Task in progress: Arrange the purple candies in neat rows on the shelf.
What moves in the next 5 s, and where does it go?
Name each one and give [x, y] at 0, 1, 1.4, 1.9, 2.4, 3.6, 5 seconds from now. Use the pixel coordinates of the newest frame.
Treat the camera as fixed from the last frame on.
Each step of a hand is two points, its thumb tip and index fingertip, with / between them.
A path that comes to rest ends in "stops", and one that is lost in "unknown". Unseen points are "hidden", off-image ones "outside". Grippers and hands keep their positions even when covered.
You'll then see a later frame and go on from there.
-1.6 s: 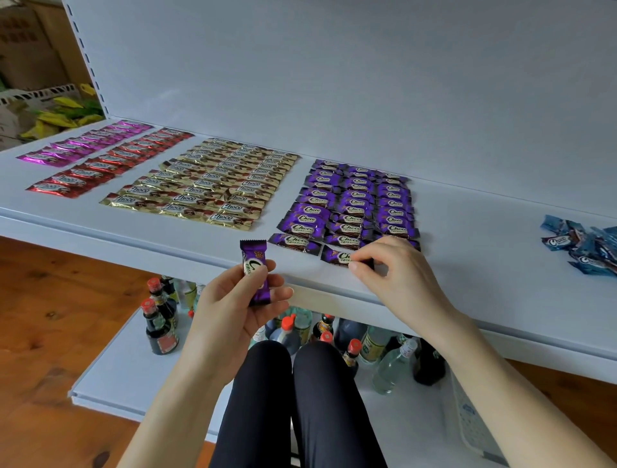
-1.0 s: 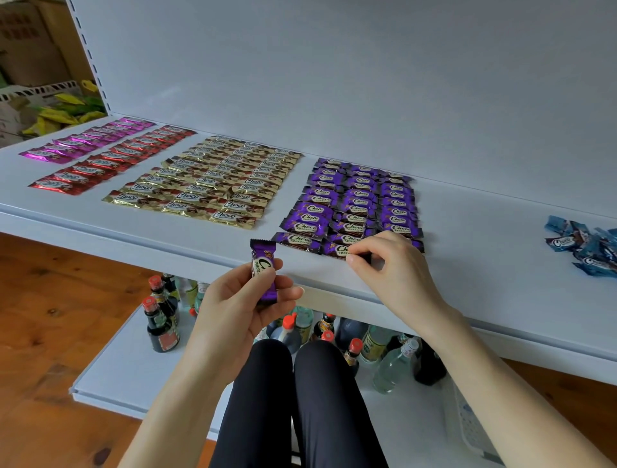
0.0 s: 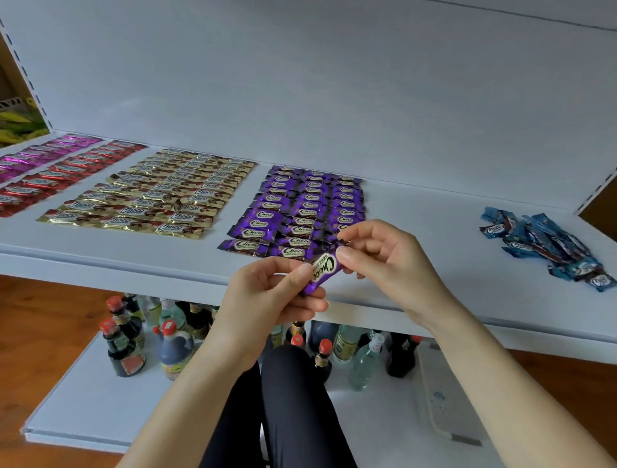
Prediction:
purple Choco candy: [323, 267] [351, 268] [345, 264] stops
left hand: [313, 267]/[314, 271] [323, 286]/[315, 284] [323, 288]/[313, 284] [324, 288]/[314, 284] [322, 287]/[312, 283] [321, 287]/[298, 261] [347, 301]/[325, 276]
right hand: [334, 250]/[336, 239] [365, 278]/[363, 277] [364, 268]/[360, 265] [362, 268]/[358, 267] [362, 267]/[360, 271] [360, 272]/[353, 263] [369, 267]/[363, 273]

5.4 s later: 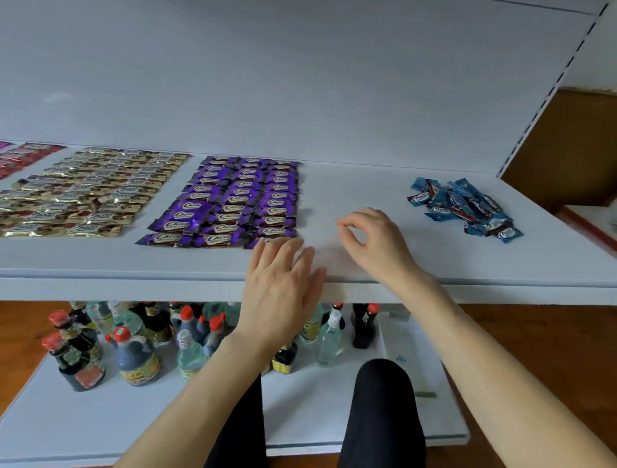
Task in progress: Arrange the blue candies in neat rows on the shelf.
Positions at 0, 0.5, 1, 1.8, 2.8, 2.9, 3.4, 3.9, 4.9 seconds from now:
bunch of blue candies: hidden hidden hidden [407, 216] [349, 197] [350, 200] [355, 205] stops
pile of blue candies: [463, 206] [463, 206] [463, 206] [444, 201] [446, 212] stops
blue Choco candy: hidden hidden hidden hidden [385, 220] [383, 206] [359, 154] [348, 165] [328, 166]
left hand: [317, 264]/[304, 253] [446, 255]/[410, 248] [474, 230]/[448, 187] [425, 223]/[404, 203] [364, 194]/[362, 197] [363, 195]/[361, 198] [373, 196]/[367, 200] stops
right hand: [342, 226]/[338, 225] [487, 198]/[480, 191] [505, 207]/[497, 207] [435, 201]/[430, 187] [388, 227]/[394, 217] [387, 210]/[384, 205] [367, 151]/[361, 146] [351, 170]/[347, 158] [333, 172]/[330, 171]

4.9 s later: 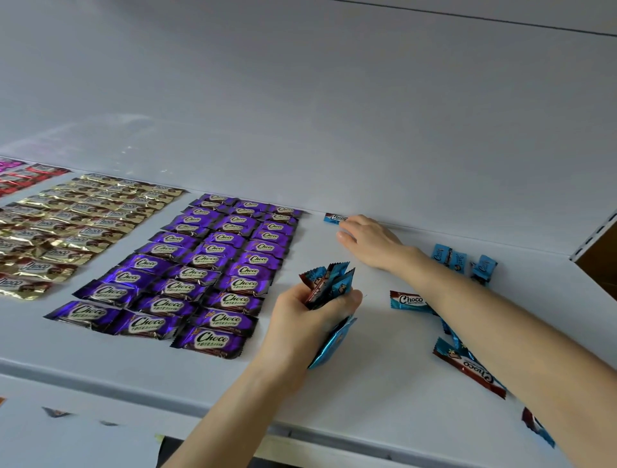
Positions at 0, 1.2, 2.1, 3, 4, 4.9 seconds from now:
blue Choco candy: hidden [357, 260] [350, 260] [339, 228] stops
blue Choco candy: hidden hidden hidden hidden [325, 280] [342, 262]
left hand: [360, 290]/[354, 293] [348, 279]/[346, 288] [346, 281]/[345, 288] [344, 283]/[343, 288] [353, 287]/[346, 287] [351, 283]/[346, 288]
right hand: [339, 230]/[339, 226] [369, 236]/[364, 242] [361, 259]/[356, 242] [342, 241]/[341, 231] [327, 258]/[328, 264] [353, 258]/[342, 244]

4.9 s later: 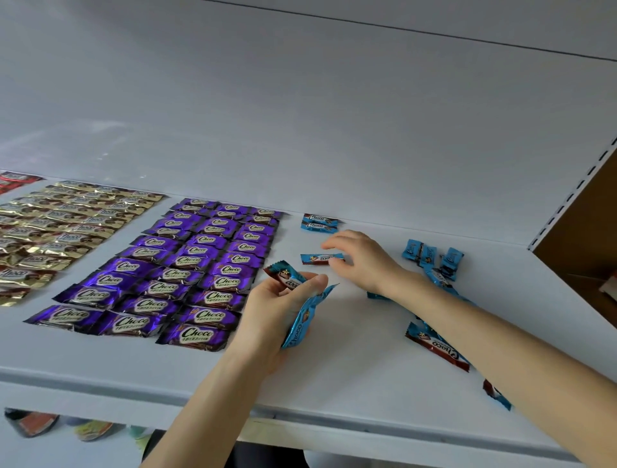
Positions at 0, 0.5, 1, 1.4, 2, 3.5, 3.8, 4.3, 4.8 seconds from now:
bunch of blue candies: [300, 301] [299, 302] [298, 303] [298, 302] [299, 302] [288, 289] [308, 299] [296, 302] [291, 300]
blue Choco candy: [322, 259] [321, 261] [317, 258] [311, 240] [313, 234] stops
blue Choco candy: hidden hidden hidden hidden hidden [322, 253] [342, 277] [344, 260] [345, 269]
left hand: [328, 274]/[324, 279] [327, 274]/[325, 280] [327, 274]/[324, 280] [326, 274]/[322, 279] [326, 273]/[321, 280] [311, 254]/[319, 258] [329, 267]/[331, 275] [320, 256]/[327, 272] [314, 269]/[321, 271]
right hand: [331, 254]/[321, 242] [329, 261]/[316, 255] [324, 261]/[316, 259] [318, 246]/[312, 243] [319, 241]/[318, 236] [336, 261]/[336, 246] [332, 256]/[327, 254] [353, 248]/[354, 231] [342, 280]/[338, 256]

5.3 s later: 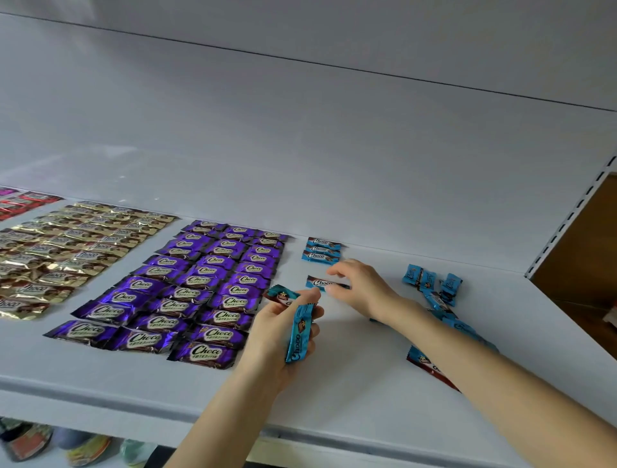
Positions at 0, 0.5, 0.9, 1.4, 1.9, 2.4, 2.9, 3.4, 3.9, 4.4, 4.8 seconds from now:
bunch of blue candies: [299, 328] [299, 327] [299, 327] [300, 328] [311, 339] [296, 340] [292, 341] [299, 348] [301, 352] [306, 348] [304, 346]
blue Choco candy: [327, 285] [315, 268] stops
blue Choco candy: hidden hidden hidden hidden [306, 298] [332, 281] [331, 287] [327, 288] [316, 275] stops
left hand: [320, 291]/[322, 301] [321, 290]/[321, 300] [320, 289]/[321, 300] [323, 290]/[322, 299] [335, 307]/[335, 306] [310, 282]/[330, 307] [289, 313]/[324, 312] [282, 297]/[326, 317] [295, 302]/[327, 325] [330, 354]/[344, 330] [332, 349]/[346, 329]
right hand: [328, 281]/[326, 269] [328, 269]/[319, 269] [328, 264]/[318, 263] [331, 259]/[321, 255] [295, 271]/[296, 281] [343, 273]/[344, 266] [342, 290]/[330, 282] [338, 276]/[333, 278] [327, 274]/[323, 274] [326, 272]/[322, 273] [324, 272]/[319, 270]

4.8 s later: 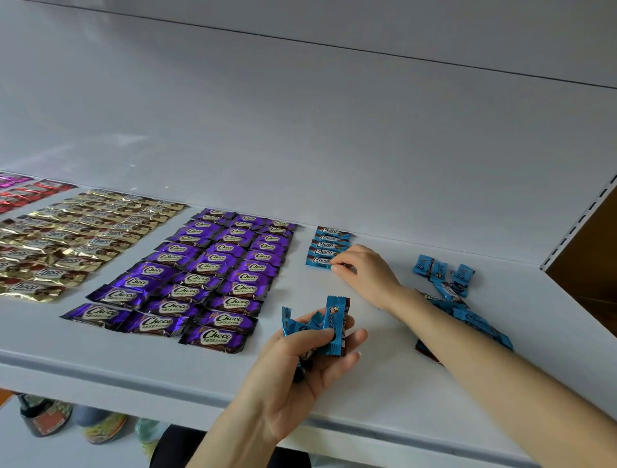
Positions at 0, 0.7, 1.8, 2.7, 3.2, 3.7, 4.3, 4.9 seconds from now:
bunch of blue candies: [313, 333] [306, 342] [316, 343] [317, 338] [316, 331] [308, 330] [308, 331] [318, 348]
blue Choco candy: [335, 325] [330, 289] [322, 274] stops
blue Choco candy: hidden hidden hidden [321, 326] [327, 316] [308, 310] [334, 320] [335, 295]
left hand: [341, 336]/[356, 317] [310, 297]/[338, 308] [334, 327]/[337, 318] [334, 335]/[345, 324] [341, 319]/[338, 316] [330, 310]/[330, 307] [350, 328]/[339, 322] [329, 341]/[338, 327]
right hand: [334, 261]/[329, 259] [344, 272]/[344, 271] [336, 275]/[331, 275] [337, 273]/[337, 278] [337, 284]/[333, 297] [336, 291]/[333, 294] [323, 295]/[324, 301] [350, 284]/[345, 280]

